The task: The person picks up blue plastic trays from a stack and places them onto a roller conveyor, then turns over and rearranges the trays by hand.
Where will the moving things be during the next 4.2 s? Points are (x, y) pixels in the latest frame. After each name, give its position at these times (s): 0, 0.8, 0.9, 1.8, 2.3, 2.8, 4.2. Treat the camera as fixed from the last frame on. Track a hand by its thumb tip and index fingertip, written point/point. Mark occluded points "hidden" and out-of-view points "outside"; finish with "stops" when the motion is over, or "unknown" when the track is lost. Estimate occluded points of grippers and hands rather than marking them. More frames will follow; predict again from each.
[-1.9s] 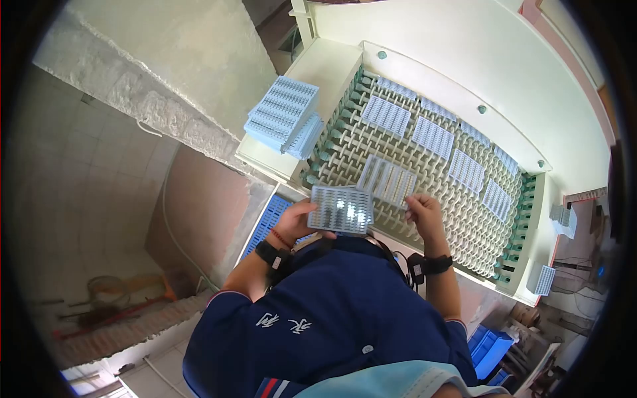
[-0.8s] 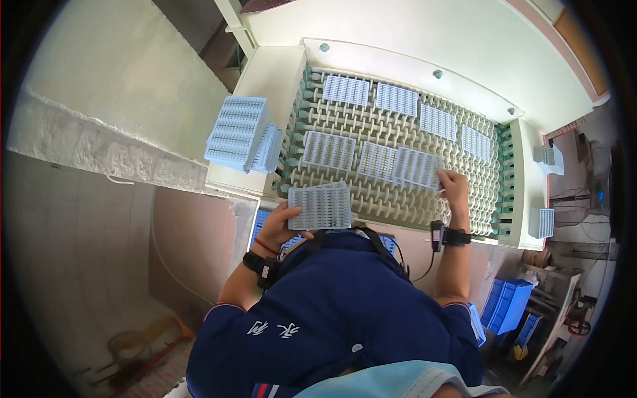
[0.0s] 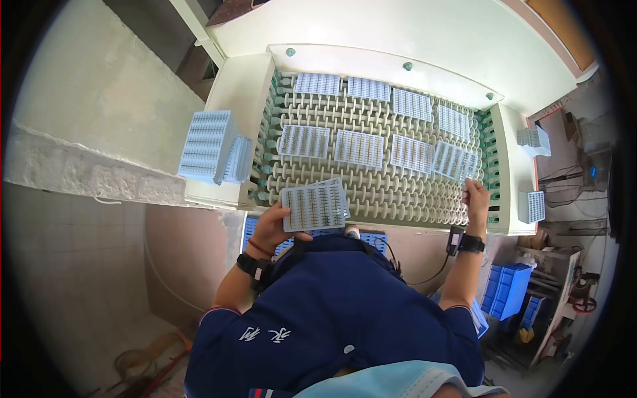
small stack of blue trays: (315, 206) (290, 216) (280, 228) (315, 200) (330, 203) (333, 198) hidden
blue slotted plastic tray: (455, 162) (448, 141) stops
blue slotted plastic tray: hidden (344, 181) (333, 174) (323, 102) stops
blue slotted plastic tray: hidden hidden hidden (342, 194) (420, 121) stops
blue slotted plastic tray: hidden hidden hidden hidden hidden (363, 191) (461, 140)
left hand: (288, 207)/(305, 197) (267, 221)/(282, 210) (253, 231)/(272, 221) (301, 204)/(311, 190) (307, 203)/(321, 194) (321, 199)/(332, 187) (317, 197)/(309, 166)
right hand: (468, 179)/(464, 182) (371, 188)/(369, 193) (363, 180)/(361, 186) (376, 201)/(373, 203) (401, 193)/(405, 186) (393, 193)/(392, 190) (441, 194)/(442, 194)

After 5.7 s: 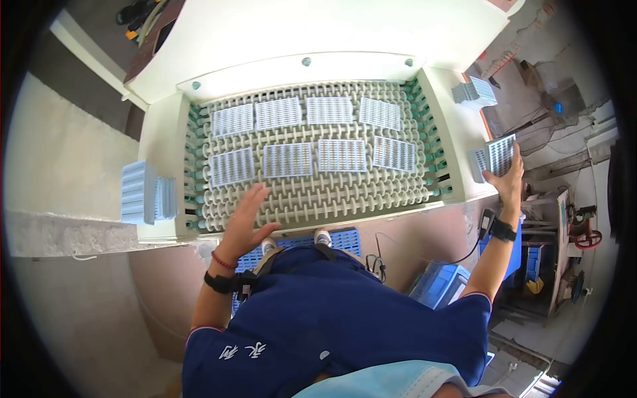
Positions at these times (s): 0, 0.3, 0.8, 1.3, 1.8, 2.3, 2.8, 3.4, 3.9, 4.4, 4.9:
small stack of blue trays: (501, 156) (350, 185) (221, 223) (213, 248) (220, 242) (236, 225) (229, 234) (219, 240) (215, 240) (220, 233) (235, 224)
blue slotted plastic tray: hidden hidden (173, 239) (204, 205) (174, 136) stops
blue slotted plastic tray: hidden hidden hidden hidden (255, 192) (222, 118) stops
blue slotted plastic tray: hidden hidden hidden hidden hidden (265, 191) (282, 159) stops
blue slotted plastic tray: hidden hidden hidden hidden hidden hidden (383, 159) (270, 125) stops
blue slotted plastic tray: hidden hidden hidden hidden hidden hidden hidden (244, 200) (204, 195) stops
blue slotted plastic tray: hidden hidden hidden hidden hidden hidden hidden hidden hidden (245, 194) (231, 175)
left hand: (279, 224)/(267, 190) (271, 232)/(276, 197) (209, 231)/(216, 214) (195, 257)/(206, 240) (205, 253)/(213, 237) (222, 232)/(232, 216) (214, 243)/(224, 229) (204, 250)/(214, 233) (201, 251)/(208, 235) (206, 240)/(213, 228) (221, 227)/(230, 216)
right hand: (485, 174)/(514, 142) (348, 224)/(367, 161) (250, 216)/(255, 205) (284, 186)/(283, 190) (300, 183)/(304, 182) (322, 186)/(321, 190) (413, 160)/(418, 157) (287, 197)/(289, 201) (247, 209)/(250, 213) (305, 189)/(310, 191) (311, 194)/(310, 197)

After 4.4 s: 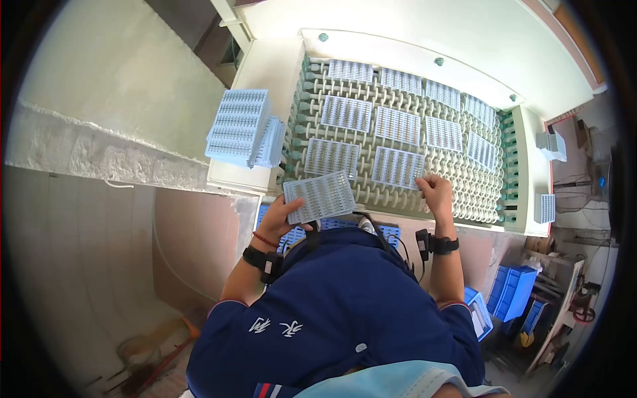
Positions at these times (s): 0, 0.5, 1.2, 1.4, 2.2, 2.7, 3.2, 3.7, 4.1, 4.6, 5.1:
small stack of blue trays: (320, 197) (346, 193) (354, 194) (340, 193) (323, 207) (322, 198) (319, 198) (317, 201) (312, 206) (324, 202) (346, 187)
blue slotted plastic tray: (398, 168) (413, 118) stops
blue slotted plastic tray: hidden (411, 181) (461, 152) stops
blue slotted plastic tray: hidden hidden (378, 190) (447, 171) (487, 120) stops
blue slotted plastic tray: hidden hidden hidden hidden (376, 177) (343, 159) (343, 159) (343, 159) (339, 146) (352, 112) (352, 112)
blue slotted plastic tray: hidden hidden hidden hidden hidden (339, 194) (405, 162) (403, 153) (408, 138) stops
blue slotted plastic tray: hidden hidden hidden hidden hidden hidden (447, 173) (460, 158) stops
left hand: (303, 201)/(310, 190) (332, 192)/(340, 183) (340, 190)/(347, 185) (329, 192)/(336, 183) (300, 212)/(310, 198) (310, 200)/(316, 190) (309, 200)/(314, 192) (306, 204)/(310, 195) (295, 210)/(304, 200) (304, 210)/(313, 194) (324, 186)/(336, 177)
right hand: (417, 179)/(418, 182) (428, 186)/(423, 188) (407, 197)/(404, 199) (468, 186)/(465, 187) (395, 184)/(392, 186) (368, 195)/(367, 198) (462, 181)/(462, 182) (398, 182)/(406, 165) (355, 177)/(360, 159) (363, 171)/(365, 159) (496, 170)/(494, 168)

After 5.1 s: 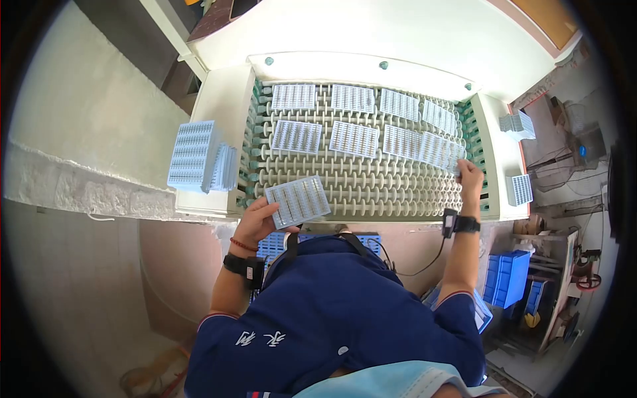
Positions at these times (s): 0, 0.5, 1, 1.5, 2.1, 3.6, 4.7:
small stack of blue trays: (520, 190) (520, 190) (520, 190) (520, 190) (513, 193) (327, 205) (318, 213)
blue slotted plastic tray: (441, 153) (448, 142) stops
blue slotted plastic tray: hidden hidden (291, 177) (292, 123) stops
blue slotted plastic tray: hidden (328, 193) (346, 172) stops
left hand: (276, 202)/(288, 193) (298, 192)/(302, 186) (297, 195)/(287, 167) (352, 193)/(347, 164) (493, 195)/(491, 195) (309, 216)/(313, 201) (291, 224)/(304, 205)
right hand: (457, 162)/(455, 160) (357, 194)/(355, 195) (412, 184)/(418, 179) (529, 187)/(534, 188) (518, 186)/(520, 194) (382, 185)/(382, 181) (473, 161)/(469, 166)

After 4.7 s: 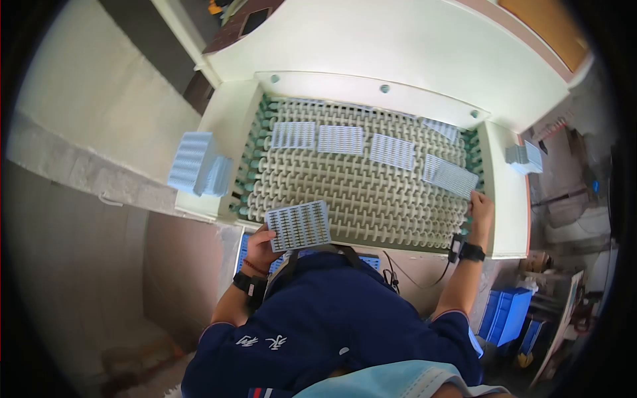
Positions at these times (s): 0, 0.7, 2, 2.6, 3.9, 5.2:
small stack of blue trays: (298, 226) (254, 225) (286, 219) (276, 225) (278, 224) (247, 242)
blue slotted plastic tray: (451, 177) (398, 146) (398, 146) (398, 146) (398, 146) hidden
blue slotted plastic tray: hidden hidden (355, 198) (409, 138) stops
blue slotted plastic tray: hidden hidden hidden hidden (304, 204) (334, 165)
left hand: (271, 232)/(288, 217) (239, 232)/(246, 219) (270, 219)/(281, 210) (259, 230)/(266, 217) (269, 225)/(277, 213) (229, 245)/(241, 231)
right hand: (471, 192)/(468, 196) (300, 194)/(301, 200) (394, 203)/(390, 205) (380, 204)/(380, 203) (351, 213)/(350, 216) (333, 209)/(333, 216)

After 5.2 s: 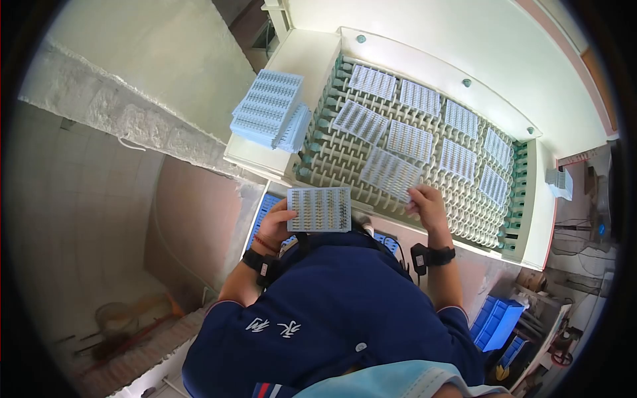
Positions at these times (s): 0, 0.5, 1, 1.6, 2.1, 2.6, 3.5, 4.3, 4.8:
small stack of blue trays: (318, 210) (327, 201) (340, 199) (345, 200) (344, 201) (330, 202) (331, 200) (365, 197) (367, 198)
blue slotted plastic tray: (390, 174) (355, 158) stops
blue slotted plastic tray: hidden (338, 204) (414, 184) (427, 167) stops
blue slotted plastic tray: hidden hidden hidden (468, 198) (466, 174) stops
blue slotted plastic tray: hidden hidden hidden hidden hidden (405, 183) (366, 156) stops
blue slotted plastic tray: hidden hidden hidden hidden hidden hidden (395, 185) (425, 170) (425, 170)
left hand: (295, 211)/(308, 196) (313, 204)/(320, 190) (322, 198)/(328, 186) (330, 196)/(340, 187) (324, 201)/(333, 189) (308, 199)/(321, 189) (314, 194)/(324, 186) (350, 194)/(357, 182) (351, 195)/(358, 184)
right hand: (411, 188)/(408, 195) (373, 203)/(372, 208) (423, 199)/(424, 200) (472, 203)/(469, 207) (480, 209)/(482, 208) (423, 198)/(419, 202) (414, 196)/(412, 200) (411, 212)/(408, 216) (405, 212)/(402, 209)

